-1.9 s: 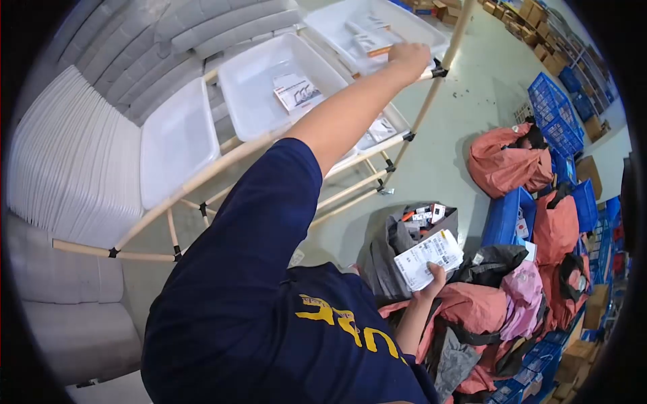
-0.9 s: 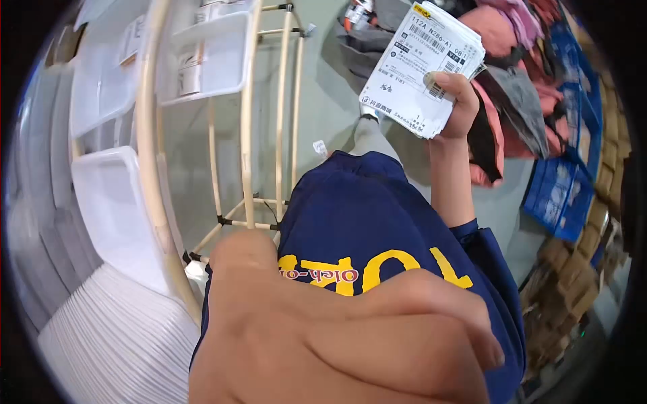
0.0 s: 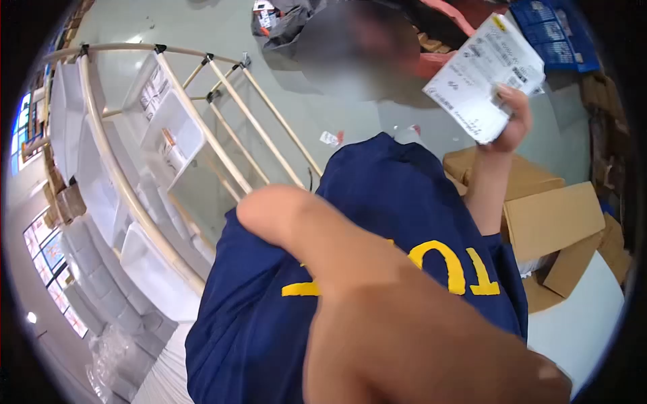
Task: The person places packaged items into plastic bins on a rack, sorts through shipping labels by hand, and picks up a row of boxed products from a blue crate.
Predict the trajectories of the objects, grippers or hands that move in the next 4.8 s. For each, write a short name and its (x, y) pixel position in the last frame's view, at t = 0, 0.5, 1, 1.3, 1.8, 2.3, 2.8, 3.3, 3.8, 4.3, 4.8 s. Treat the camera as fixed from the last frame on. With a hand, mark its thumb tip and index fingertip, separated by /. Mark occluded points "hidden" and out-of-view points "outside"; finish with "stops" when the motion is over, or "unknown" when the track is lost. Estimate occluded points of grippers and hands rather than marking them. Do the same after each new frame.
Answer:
thick stack of shipping labels: (485, 79) (569, 116) (587, 108) (591, 95) (605, 112) hidden hidden hidden hidden hidden hidden
shipping label marked 112A: (483, 80) (568, 116) (585, 108) (591, 88) (602, 96) hidden hidden hidden hidden hidden hidden
left hand: (469, 331)/(479, 295) (611, 223)/(607, 212) (592, 90)/(589, 86) (586, 72)/(582, 71) unknown
right hand: (502, 93)/(495, 53) (578, 129)/(575, 105) (591, 118)/(588, 101) (595, 99)/(591, 89) (605, 111)/(603, 102) unknown

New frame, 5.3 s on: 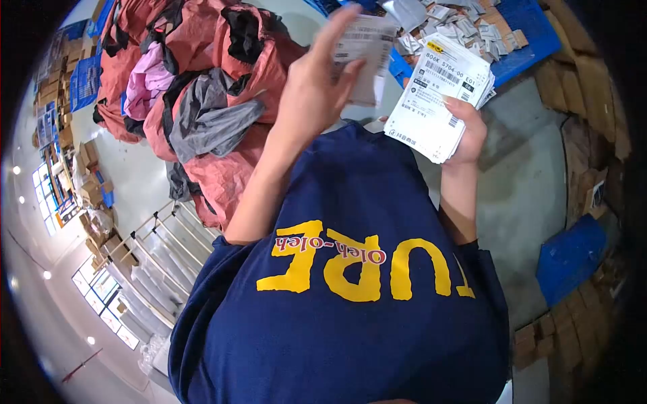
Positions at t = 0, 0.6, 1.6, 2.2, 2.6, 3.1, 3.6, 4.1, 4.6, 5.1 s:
thick stack of shipping labels: (440, 98) (396, 55) outside outside outside outside outside outside outside outside
left hand: (363, 67)/(355, 51) (314, 42)/(313, 54) outside outside outside outside outside outside outside unknown
right hand: (448, 104)/(436, 59) (403, 60)/(388, 31) outside outside outside outside outside outside outside outside

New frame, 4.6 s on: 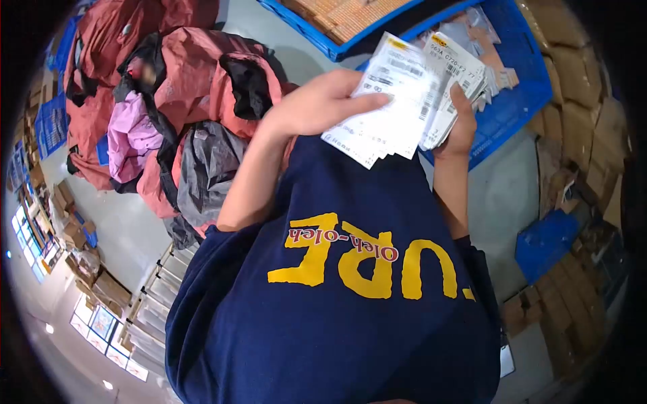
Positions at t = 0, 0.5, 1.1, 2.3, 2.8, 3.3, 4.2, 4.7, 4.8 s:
thick stack of shipping labels: (453, 86) (423, 7) outside (369, 12) (414, 190) (374, 212) (337, 341) (312, 352) (292, 350)
shipping label marked 112A: hidden hidden hidden hidden hidden hidden hidden (314, 352) (293, 350)
white and orange product box: hidden hidden hidden outside (419, 150) (371, 188) (351, 342) (319, 355) (294, 353)
bunch of white and orange product boxes: hidden hidden hidden hidden hidden (424, 87) (323, 350) (308, 362) (309, 364)
left hand: (384, 100)/(376, 103) outside outside outside (440, 118)/(435, 118) (415, 101)/(423, 92) (339, 346)/(324, 347) (316, 362)/(306, 364) (314, 364)/(305, 365)
right hand: (443, 93)/(436, 63) (434, 1)/outside outside (375, 10)/outside (419, 199)/(420, 176) (376, 213)/(376, 207) (335, 342)/(339, 339) (309, 354)/(311, 350) (290, 354)/(289, 347)

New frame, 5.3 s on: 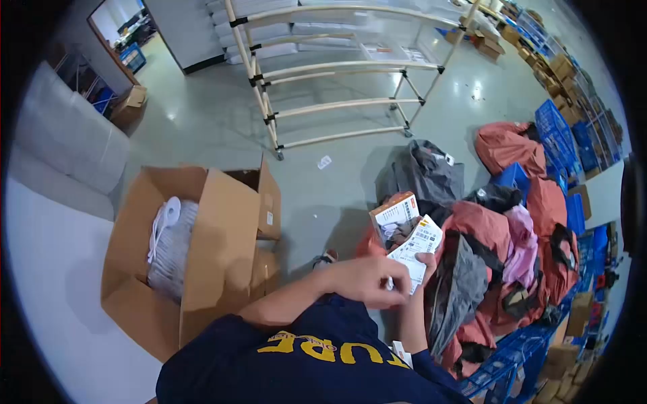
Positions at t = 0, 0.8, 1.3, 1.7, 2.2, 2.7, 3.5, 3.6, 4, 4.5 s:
thick stack of shipping labels: (417, 252) (401, 71) (405, 30) (397, 18) (376, 37) (364, 47) (366, 33) stops
shipping label marked 112A: (416, 254) (401, 69) (406, 27) (393, 30) (376, 34) (364, 43) (366, 32) (369, 31) (370, 33) (366, 28)
white and orange product box: (395, 216) (379, 57) (384, 15) (377, 11) (350, 29) (339, 47) (345, 34) (347, 33) (344, 29) (347, 19)
bunch of white and orange product boxes: (401, 353) (419, 104) (429, 39) (412, 18) (403, 33) (395, 39) (392, 38) (395, 38) (400, 40) (403, 35)
left hand: (392, 296)/(399, 293) (358, 51)/(358, 48) (382, 20)/(386, 13) (374, 10)/(376, 6) (343, 23)/(343, 25) (330, 39)/(333, 40) (341, 40)/(343, 36) (344, 39)/(346, 36) (342, 33)/(342, 33) (360, 26)/(355, 31)
right hand: (420, 262)/(415, 226) (405, 68)/(395, 64) (410, 29)/(391, 26) (404, 20)/(382, 14) (383, 34)/(365, 37) (368, 42)/(354, 50) (369, 28)/(354, 33) (371, 28)/(357, 32) (373, 29)/(367, 31) (371, 31)/(366, 31)

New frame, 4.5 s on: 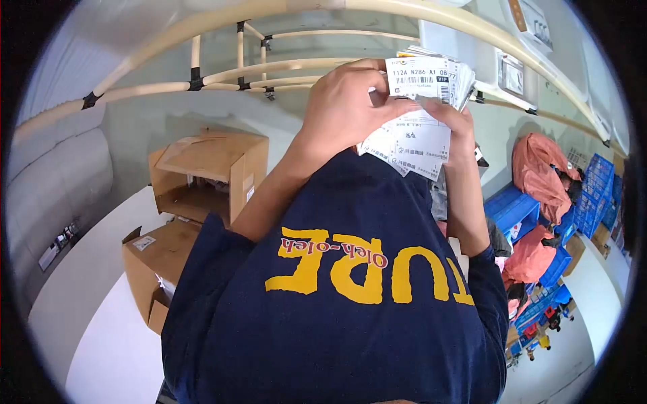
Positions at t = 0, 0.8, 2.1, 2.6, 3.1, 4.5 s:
thick stack of shipping labels: (430, 106) (465, 98) (449, 106) (461, 135) (523, 158) (542, 155)
shipping label marked 112A: (418, 116) (387, 46) hidden hidden hidden hidden
white and orange product box: (351, 110) (392, 99) hidden hidden hidden hidden
bunch of white and orange product boxes: (458, 255) (491, 243) (468, 261) (463, 279) (512, 270) (534, 256)
white plastic bin: hidden hidden outside hidden (582, 51) (559, 45)
small bunch of shipping labels: hidden (439, 113) (422, 116) (424, 137) (473, 143) (477, 105)
left hand: (399, 101)/(380, 99) outside outside unknown
right hand: (431, 109)/(421, 83) (480, 101)/(457, 72) (466, 110)/(448, 80) (477, 141)/(463, 110) (534, 163)/(523, 133) (544, 161)/(540, 134)

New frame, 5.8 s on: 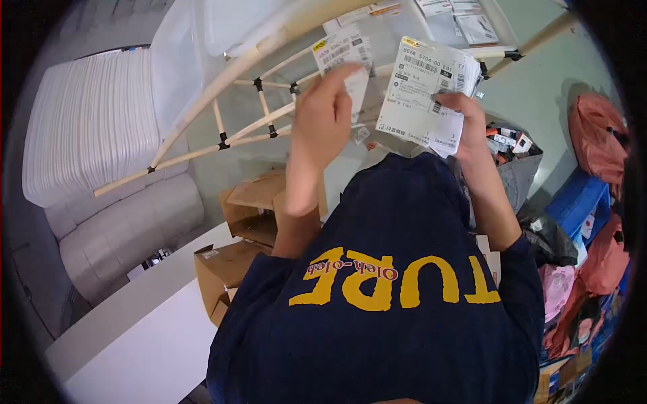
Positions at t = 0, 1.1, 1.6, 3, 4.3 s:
thick stack of shipping labels: (428, 96) (338, 108) (437, 158) (391, 153) (377, 149)
bunch of white and orange product boxes: (488, 260) (349, 269) (342, 292) (184, 33) (199, 10)
small bunch of shipping labels: (345, 69) (187, 64) stops
left hand: (358, 92)/(352, 89) (331, 258)/(355, 264) (334, 277)/(346, 291) (171, 35)/(182, 37) (192, 8)/(195, 6)
right hand: (442, 102)/(426, 77) (341, 105)/(334, 73) (447, 166)/(448, 123) (398, 151)/(390, 130) (381, 147)/(376, 128)

